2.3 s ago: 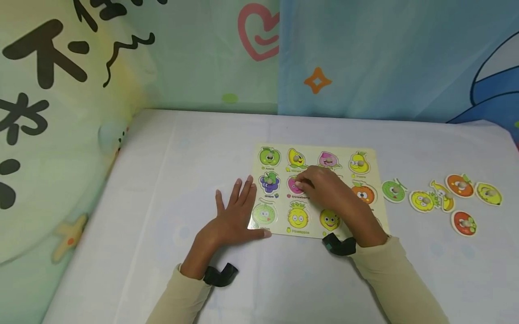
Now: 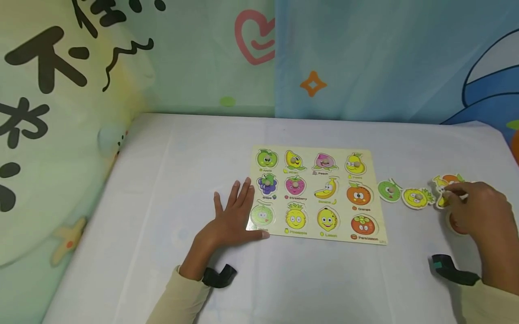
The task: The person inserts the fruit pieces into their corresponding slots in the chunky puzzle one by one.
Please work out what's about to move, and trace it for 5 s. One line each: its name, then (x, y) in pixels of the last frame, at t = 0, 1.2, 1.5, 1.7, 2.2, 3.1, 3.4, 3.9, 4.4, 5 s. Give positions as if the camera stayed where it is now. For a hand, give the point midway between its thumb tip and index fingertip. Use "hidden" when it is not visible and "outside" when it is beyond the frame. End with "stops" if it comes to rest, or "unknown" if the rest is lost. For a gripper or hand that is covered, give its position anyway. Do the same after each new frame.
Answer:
yellow banana puzzle piece: (441, 193) (336, 188) (326, 189) stops
orange fruit puzzle piece: (451, 180) (451, 180) (451, 180) (451, 180) (451, 180) (451, 180) (451, 180) (451, 180) (445, 186) (418, 183)
right hand: (455, 193) (351, 187) (337, 190) (335, 191) (337, 189) (420, 173) (446, 174) (471, 182) (452, 184) (424, 180)

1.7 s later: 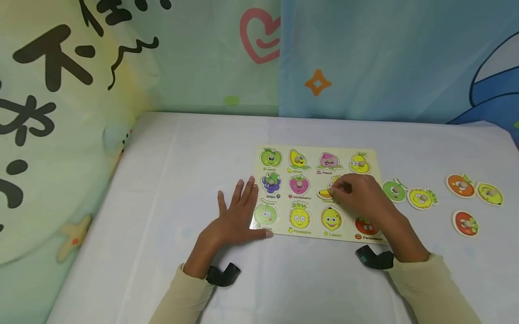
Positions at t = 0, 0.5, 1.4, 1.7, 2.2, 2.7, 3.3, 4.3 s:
orange fruit puzzle piece: (460, 185) (460, 185) (460, 185) (460, 185) (460, 185) (451, 186) (424, 183) (363, 195)
right hand: (340, 191) (341, 188) (426, 173) (452, 174) (477, 182) (458, 184) (430, 180) (370, 191)

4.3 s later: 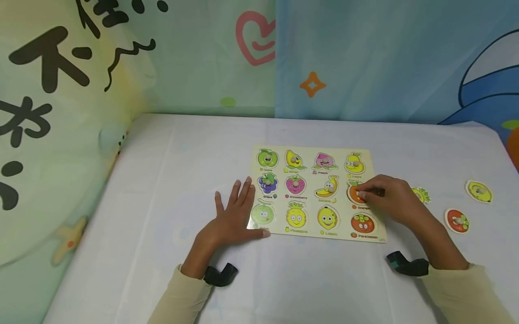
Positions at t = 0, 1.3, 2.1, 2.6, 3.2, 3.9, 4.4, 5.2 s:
green melon puzzle piece: hidden hidden (387, 190) (379, 183) (316, 192) (265, 210) stops
right hand: (365, 190) (366, 187) (393, 187) (387, 179) (324, 190) (274, 207) (272, 210) (309, 201)

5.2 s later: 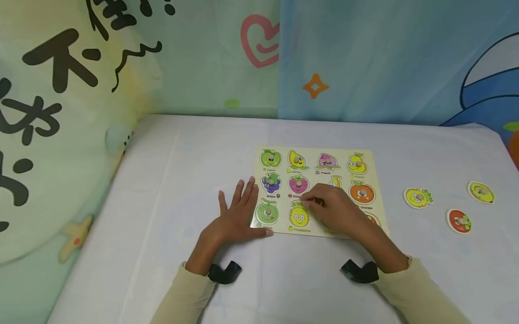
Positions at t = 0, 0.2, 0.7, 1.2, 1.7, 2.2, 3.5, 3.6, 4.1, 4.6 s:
yellow pineapple puzzle piece: (418, 198) (418, 198) (418, 198) (418, 198) (414, 199) (405, 193) (313, 210) (307, 212) (300, 214) (298, 214)
right hand: (312, 201) (336, 195) (378, 188) (422, 193) (423, 197) (411, 192) (321, 210) (316, 211) (310, 212) (309, 211)

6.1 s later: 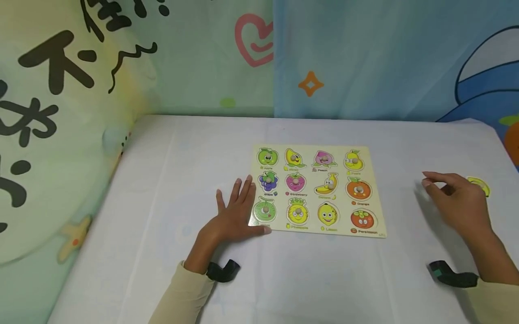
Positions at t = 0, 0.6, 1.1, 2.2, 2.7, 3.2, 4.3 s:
yellow lemon puzzle piece: (480, 185) (480, 185) (475, 184) (416, 181) (370, 193) (342, 205) (327, 214)
right hand: (430, 177) (479, 174) (487, 181) (423, 179) (377, 192) (350, 204) (335, 211)

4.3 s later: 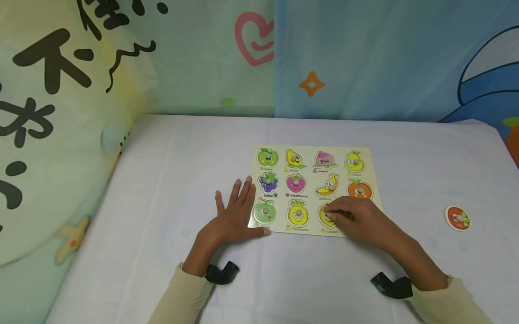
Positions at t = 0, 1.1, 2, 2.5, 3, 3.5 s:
red persimmon puzzle piece: (457, 218) (456, 215) (406, 207) (390, 211) (365, 219) hidden
right hand: (336, 213) (465, 214) (415, 205) (394, 209) (369, 216) unknown

